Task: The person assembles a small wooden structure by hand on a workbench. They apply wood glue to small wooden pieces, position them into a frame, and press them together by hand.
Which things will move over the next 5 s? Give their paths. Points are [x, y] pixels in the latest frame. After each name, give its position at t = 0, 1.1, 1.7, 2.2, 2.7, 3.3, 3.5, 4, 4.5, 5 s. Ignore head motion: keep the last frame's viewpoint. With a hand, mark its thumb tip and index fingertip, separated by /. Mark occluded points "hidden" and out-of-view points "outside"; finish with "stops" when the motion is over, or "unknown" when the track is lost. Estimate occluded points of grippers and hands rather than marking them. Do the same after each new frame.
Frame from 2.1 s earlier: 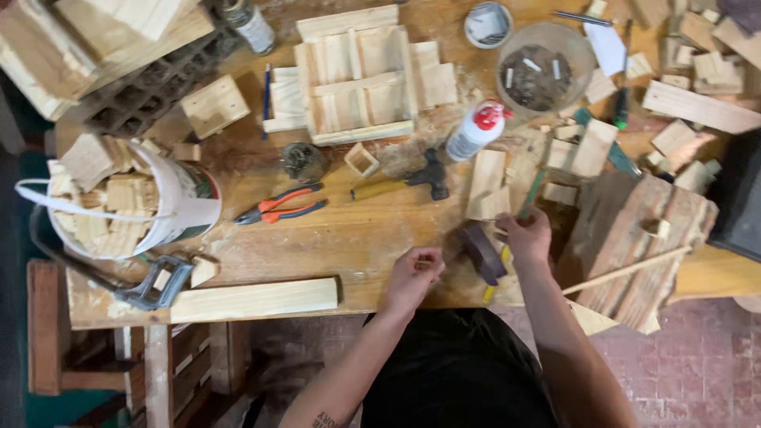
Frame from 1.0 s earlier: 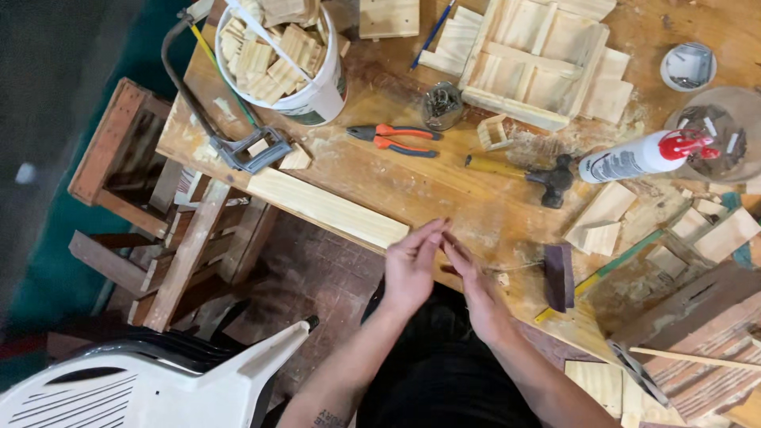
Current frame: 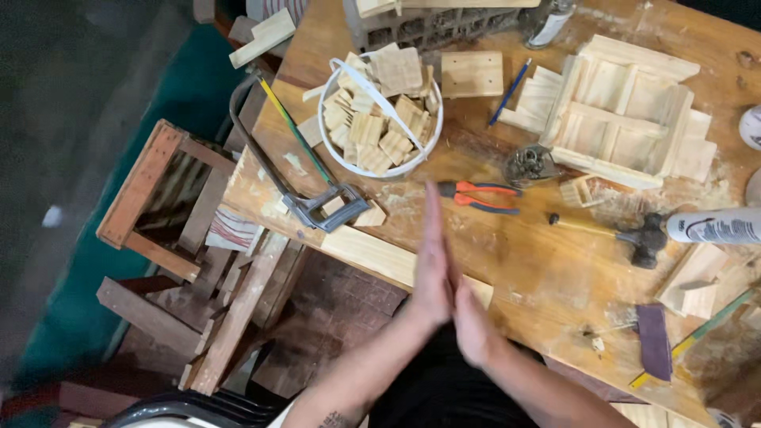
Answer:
small wooden box frame: [579, 190] [579, 190] [579, 190] [579, 190] [579, 190] [579, 190] [579, 190] [598, 192] [610, 194] [560, 266]
pale square wood piece: hidden [375, 157] [374, 155] [396, 206] [601, 270] [636, 200] [609, 193] [610, 192] [625, 192] [614, 264]
left hand: [434, 248]/[430, 191] [377, 184]/[383, 195] [370, 164]/[378, 189] [390, 212]/[396, 240] [593, 270]/[584, 295] [611, 209]/[588, 173] [599, 207]/[583, 169] [592, 212]/[591, 174] [600, 211]/[605, 172] [546, 279]/[557, 247]
right hand: [466, 286]/[441, 245] [427, 208]/[434, 201] [444, 212]/[436, 234] [462, 241]/[459, 243] [621, 266]/[610, 303] [645, 203]/[646, 200] [618, 197]/[616, 195] [612, 186]/[605, 193] [633, 196]/[633, 215] [628, 271]/[621, 269]

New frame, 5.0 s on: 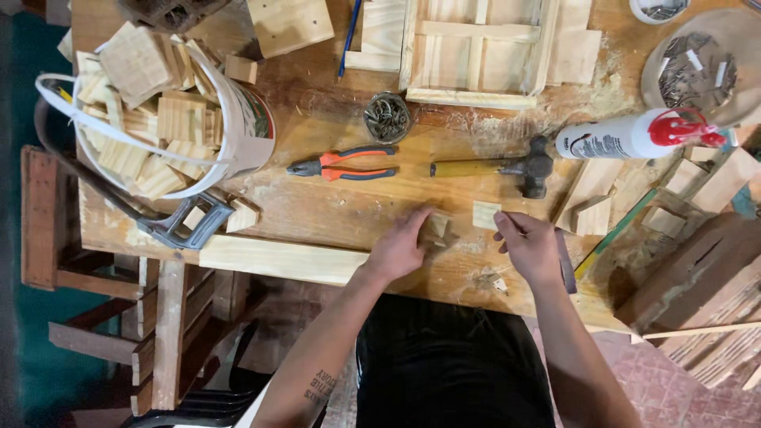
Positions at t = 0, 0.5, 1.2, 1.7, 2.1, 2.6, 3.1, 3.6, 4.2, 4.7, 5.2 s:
small wooden box frame: [438, 228] [414, 228] [414, 228] [414, 228] [414, 228] [414, 228] [414, 228] [436, 226] [443, 225] [441, 226] [437, 226]
pale square wood piece: [486, 215] [435, 220] [136, 183] hidden hidden hidden hidden hidden hidden hidden hidden
small thin wood piece: hidden hidden hidden hidden [151, 109] [160, 109] [444, 213] [463, 226] [453, 226] stops
left hand: [426, 245]/[432, 208] [404, 256]/[392, 209] [254, 238]/[248, 246] [262, 231]/[258, 236] [258, 227]/[250, 241] [254, 230]/[235, 250] [319, 249]/[317, 252] [423, 247]/[432, 195] [426, 244]/[438, 206] [423, 241]/[434, 193] [426, 246]/[436, 194]
right hand: [500, 219]/[495, 217] [453, 225]/[450, 218] [144, 192]/[136, 189] [117, 93]/[62, 38] [160, 122]/[155, 101] [171, 113]/[156, 96] [441, 220]/[453, 214] [466, 231]/[474, 229] [458, 228]/[460, 223] [459, 229]/[458, 226] [450, 232]/[455, 226]

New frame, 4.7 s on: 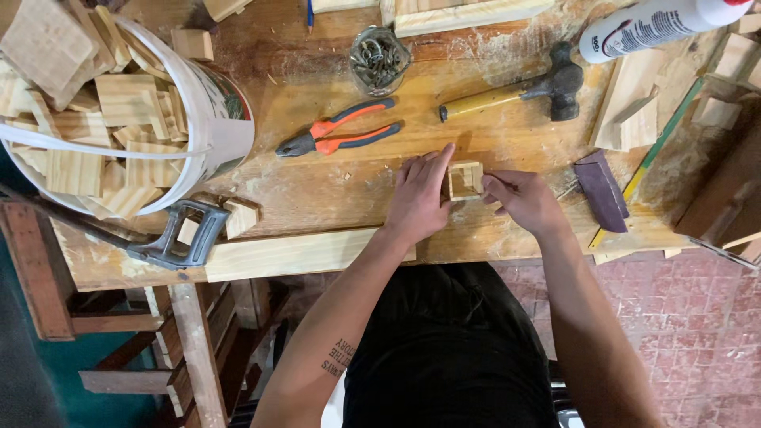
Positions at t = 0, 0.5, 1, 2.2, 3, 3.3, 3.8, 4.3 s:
small wooden box frame: [465, 181] [459, 182] [449, 182] stops
small thin wood piece: [477, 178] [471, 177] [420, 167] hidden hidden hidden hidden hidden
square wood piece with dark grain: hidden hidden hidden [157, 123] [240, 144] [249, 202] [231, 206] [138, 261]
left hand: [448, 203]/[451, 145] [451, 207]/[452, 145] [388, 221]/[387, 227] [256, 238]/[260, 236] [293, 232]/[286, 263] [262, 222]/[288, 226] [278, 203]/[288, 225] [139, 275]/[150, 303]
right hand: [486, 180]/[483, 177] [477, 186]/[479, 178] [442, 171]/[435, 165] [178, 154]/[135, 116] [273, 169]/[258, 134] [269, 222]/[262, 197] [182, 226]/[167, 220] [81, 207]/[88, 184]

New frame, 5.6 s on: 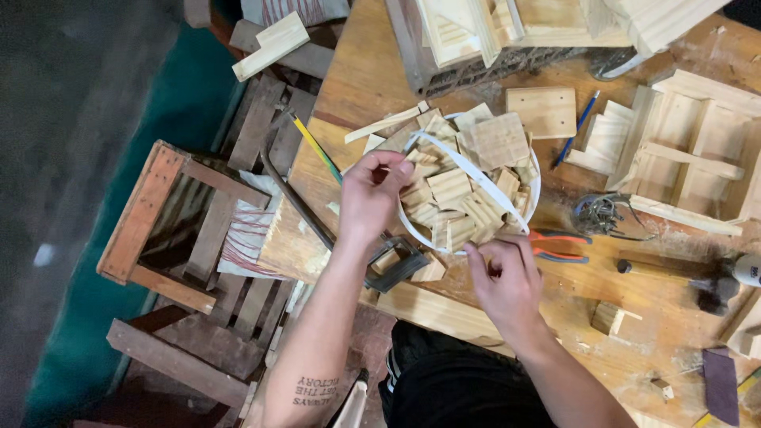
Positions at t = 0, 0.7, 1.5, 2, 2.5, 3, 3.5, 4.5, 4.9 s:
small wooden box frame: [611, 319] [611, 319] [611, 319] [625, 327] stops
striped wood piece: [404, 164] [507, 302] [675, 359] [641, 328] [648, 332] [640, 330] [650, 334] [641, 325] [638, 325]
left hand: [409, 167]/[405, 160] [483, 293]/[486, 283] [651, 370]/[658, 320] [600, 339]/[634, 310] stops
right hand: [468, 244]/[481, 249] [550, 299]/[530, 326] [681, 364]/[683, 361] [653, 338]/[655, 330] [663, 337]/[661, 331] [648, 334]/[648, 330] [659, 346]/[667, 348] [650, 338]/[651, 331] [647, 336]/[649, 329]

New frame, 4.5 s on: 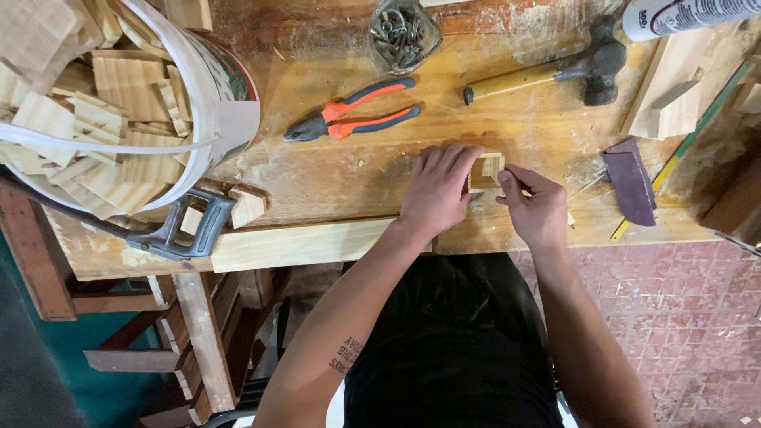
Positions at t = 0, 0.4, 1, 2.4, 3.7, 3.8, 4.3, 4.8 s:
left hand: [464, 198]/[481, 149] [464, 198]/[480, 150] [462, 194]/[477, 142] [459, 196]/[470, 149] [473, 208]/[470, 164] stops
right hand: [503, 176]/[506, 166] [498, 176]/[505, 164] [500, 174]/[503, 164] [493, 184]/[506, 169] [492, 178]/[498, 178] [490, 177]/[496, 176] [492, 178]/[491, 180] [485, 174]/[489, 173]

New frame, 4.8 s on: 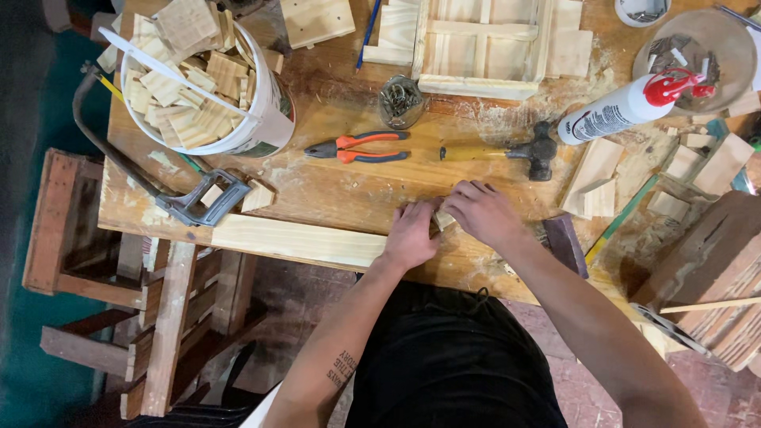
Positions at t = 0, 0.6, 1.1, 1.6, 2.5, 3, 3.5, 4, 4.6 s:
small wooden box frame: [444, 218] [448, 201] [476, 217] [463, 219] [452, 214] [454, 215] [463, 219] [456, 220] [468, 225]
left hand: [439, 235]/[439, 203] [452, 222]/[438, 189] [466, 241]/[460, 192] [455, 239]/[462, 206] [442, 217]/[437, 205] [443, 216]/[438, 207] [451, 220]/[448, 209] [448, 215]/[450, 205] [408, 212]/[403, 204]
right hand: [448, 209]/[452, 208] [463, 211]/[463, 195] [479, 210]/[482, 217] [473, 217]/[469, 217] [453, 226]/[458, 210] [457, 228]/[463, 213] [462, 235]/[468, 218] [456, 231]/[459, 213] [469, 234]/[474, 216]

